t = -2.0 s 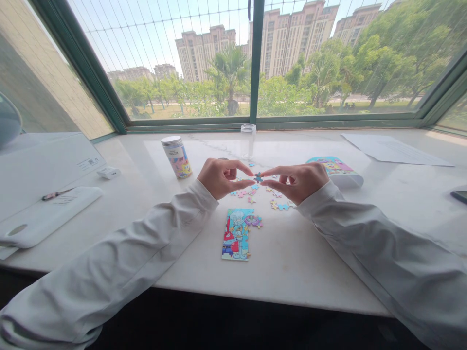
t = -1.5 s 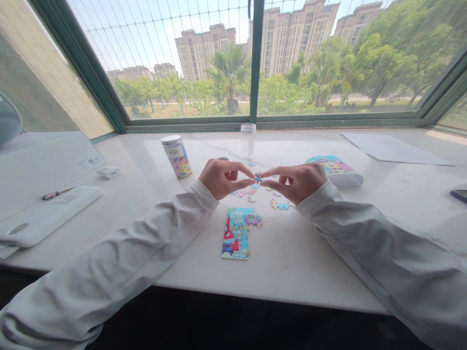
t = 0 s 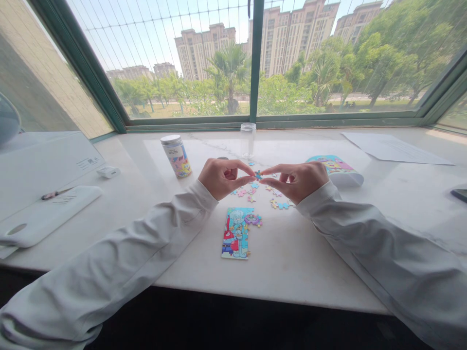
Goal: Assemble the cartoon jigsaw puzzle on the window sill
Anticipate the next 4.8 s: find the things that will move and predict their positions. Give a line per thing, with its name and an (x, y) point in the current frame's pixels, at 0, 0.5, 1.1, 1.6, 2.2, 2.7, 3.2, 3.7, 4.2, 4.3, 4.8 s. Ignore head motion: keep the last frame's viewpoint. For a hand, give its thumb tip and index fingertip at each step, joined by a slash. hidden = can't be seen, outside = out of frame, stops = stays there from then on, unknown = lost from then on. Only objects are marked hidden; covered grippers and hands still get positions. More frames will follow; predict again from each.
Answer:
small blue jigsaw piece: (258, 175) (260, 173) (259, 177) (259, 176) (257, 171) (259, 185) (258, 189) (258, 200) (260, 195) (260, 195) (259, 191)
left hand: (256, 178)/(253, 176) (256, 176)/(253, 174) (256, 179)/(252, 178) (256, 179)/(252, 177) (254, 174)/(250, 172) (257, 184)/(253, 182) (258, 190)/(254, 187) (257, 193)/(253, 189) (255, 200)/(253, 195) (255, 200)/(253, 195) (255, 193)/(254, 189)
right hand: (260, 178)/(263, 173) (263, 176)/(266, 174) (262, 180)/(265, 178) (261, 179)/(266, 178) (262, 175)/(267, 175) (259, 190)/(259, 178) (259, 195)/(258, 183) (259, 206)/(260, 194) (257, 201)/(262, 190) (257, 201)/(262, 189) (258, 195)/(264, 186)

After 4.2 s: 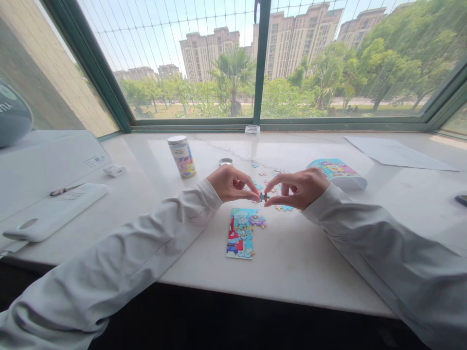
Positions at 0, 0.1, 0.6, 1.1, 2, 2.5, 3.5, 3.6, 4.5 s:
small blue jigsaw piece: (264, 196) (264, 196) (264, 192) (263, 194) (263, 207) (263, 206) (263, 201) stops
left hand: (260, 201)/(257, 196) (260, 200)/(257, 196) (260, 194)/(258, 190) (259, 195)/(258, 192) (257, 209)/(256, 207) (257, 209)/(254, 206) (259, 203)/(256, 200) stops
right hand: (262, 202)/(266, 191) (262, 202)/(266, 191) (263, 196)/(268, 188) (262, 199)/(268, 188) (262, 214)/(264, 201) (263, 214)/(263, 200) (262, 209)/(265, 197) (261, 208)/(266, 198) (261, 204)/(265, 201)

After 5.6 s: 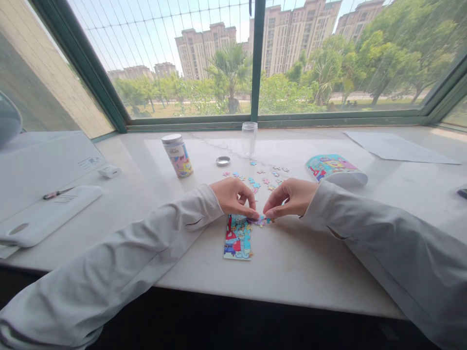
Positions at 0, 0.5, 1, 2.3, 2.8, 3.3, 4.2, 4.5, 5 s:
small blue jigsaw piece: (266, 219) (264, 220) (265, 219) (267, 220) (267, 219) (269, 214) (265, 192) (263, 191) (262, 194)
left hand: (262, 218)/(253, 213) (262, 218)/(253, 213) (262, 218)/(254, 213) (262, 218)/(254, 213) (265, 218)/(253, 212) (263, 219)/(253, 212) (264, 197)/(259, 192) (262, 193)/(258, 191) (263, 191)/(258, 190)
right hand: (265, 217)/(263, 215) (264, 218)/(262, 217) (264, 217)/(263, 215) (268, 224)/(267, 217) (269, 224)/(266, 217) (268, 219)/(268, 214) (260, 190)/(271, 190) (259, 195)/(269, 195) (258, 202)/(266, 201)

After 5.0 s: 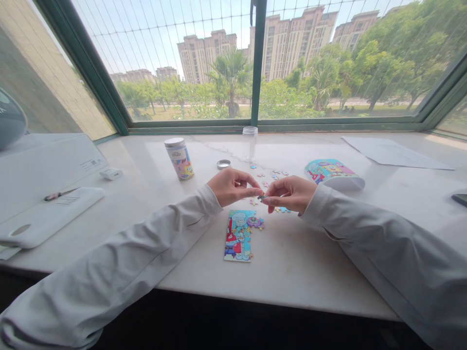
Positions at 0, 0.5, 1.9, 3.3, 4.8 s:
small blue jigsaw piece: (262, 197) (262, 193) (264, 190) (266, 223) (268, 211)
left hand: (264, 194)/(259, 193) (264, 195)/(257, 194) (263, 195)/(258, 195) (263, 222)/(256, 215) (264, 216)/(255, 210)
right hand: (259, 206)/(266, 204) (260, 194)/(263, 191) (263, 196)/(263, 188) (264, 225)/(264, 221) (263, 211)/(266, 203)

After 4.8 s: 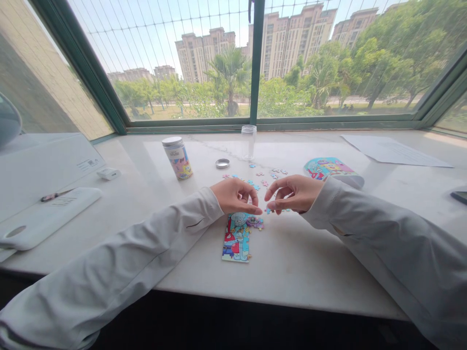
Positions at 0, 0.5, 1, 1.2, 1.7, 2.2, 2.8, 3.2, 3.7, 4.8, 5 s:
small blue jigsaw piece: (269, 210) (265, 187) (263, 189) (263, 191) (266, 189) hidden hidden hidden hidden hidden hidden
left hand: (264, 215)/(256, 209) (263, 191)/(258, 190) (264, 194)/(257, 192) (262, 191)/(257, 191) (257, 183)/(253, 185) (246, 181)/(243, 182) (248, 184)/(244, 185) stops
right hand: (264, 210)/(266, 202) (262, 185)/(266, 183) (259, 190)/(264, 184) (261, 191)/(265, 189) (267, 188)/(268, 187) (287, 176)/(291, 176) (304, 171)/(307, 168) (304, 171)/(311, 172) (298, 179)/(304, 177) (283, 187)/(282, 185) (282, 188)/(282, 185)

